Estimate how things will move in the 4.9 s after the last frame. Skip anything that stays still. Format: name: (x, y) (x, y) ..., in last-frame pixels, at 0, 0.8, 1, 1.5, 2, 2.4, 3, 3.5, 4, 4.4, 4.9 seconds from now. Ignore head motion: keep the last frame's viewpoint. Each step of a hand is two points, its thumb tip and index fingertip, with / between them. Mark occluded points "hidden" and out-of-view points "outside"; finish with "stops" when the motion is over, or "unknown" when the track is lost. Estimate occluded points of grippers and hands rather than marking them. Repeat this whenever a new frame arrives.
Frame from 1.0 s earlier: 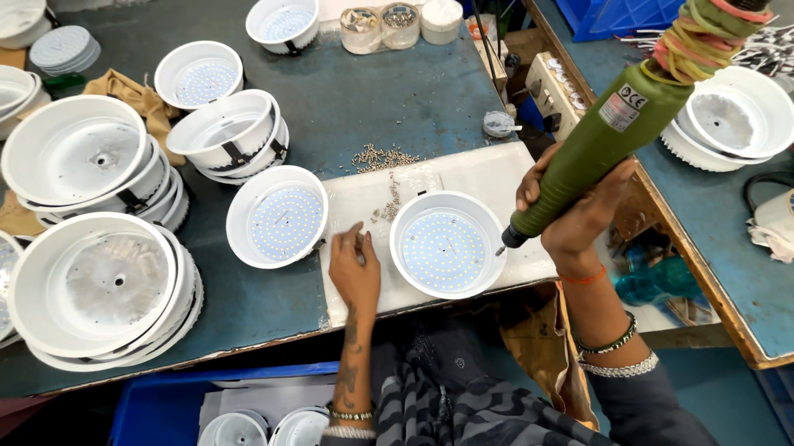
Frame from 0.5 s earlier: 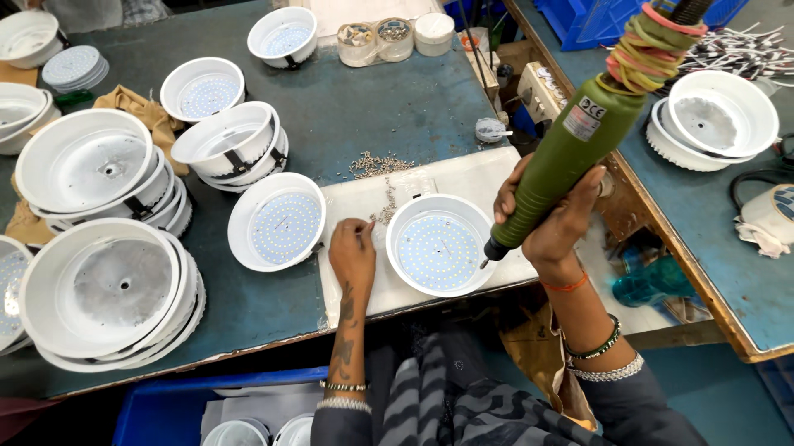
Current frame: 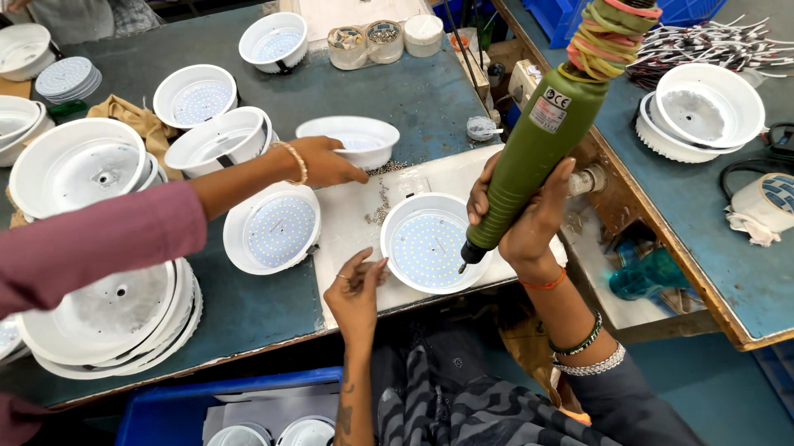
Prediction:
green electric screwdriver: (533, 155) (527, 154) (523, 154) (514, 168) (510, 169) (510, 169) (474, 192) (440, 200) (452, 209) (459, 231) (462, 153)
left hand: (377, 263)/(373, 253) (411, 279)/(408, 270) (421, 283)/(408, 267) (434, 287)/(415, 266) (433, 286)/(413, 258) (436, 285)/(412, 254) (390, 258)/(399, 284) (393, 257)/(399, 284) (392, 258)/(402, 281) (395, 259)/(404, 283) (391, 238)/(389, 264)
right hand: (581, 164)/(494, 183) (577, 162)/(486, 182) (573, 162)/(483, 184) (559, 184)/(471, 191) (553, 187)/(465, 195) (554, 186)/(466, 192) (508, 206)/(441, 207) (464, 220)/(413, 216) (470, 230)/(418, 224) (473, 238)/(426, 233) (490, 173)/(430, 171)

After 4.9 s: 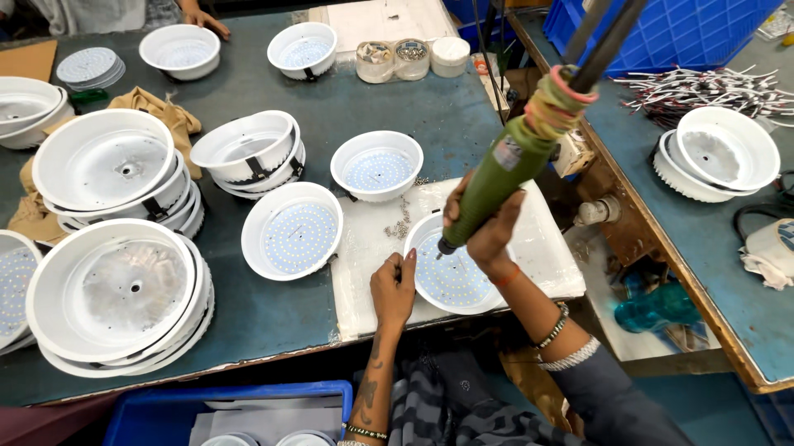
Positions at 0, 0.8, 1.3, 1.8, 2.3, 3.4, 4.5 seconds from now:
green electric screwdriver: (500, 176) (470, 174) (469, 186) (508, 148) (523, 160) (523, 170) (558, 200)
right hand: (530, 198)/(464, 190) (492, 190)/(440, 185) (490, 201)/(436, 196) (533, 169)/(473, 166) (544, 182)/(492, 173) (545, 186)/(487, 180) (588, 222)/(517, 213)

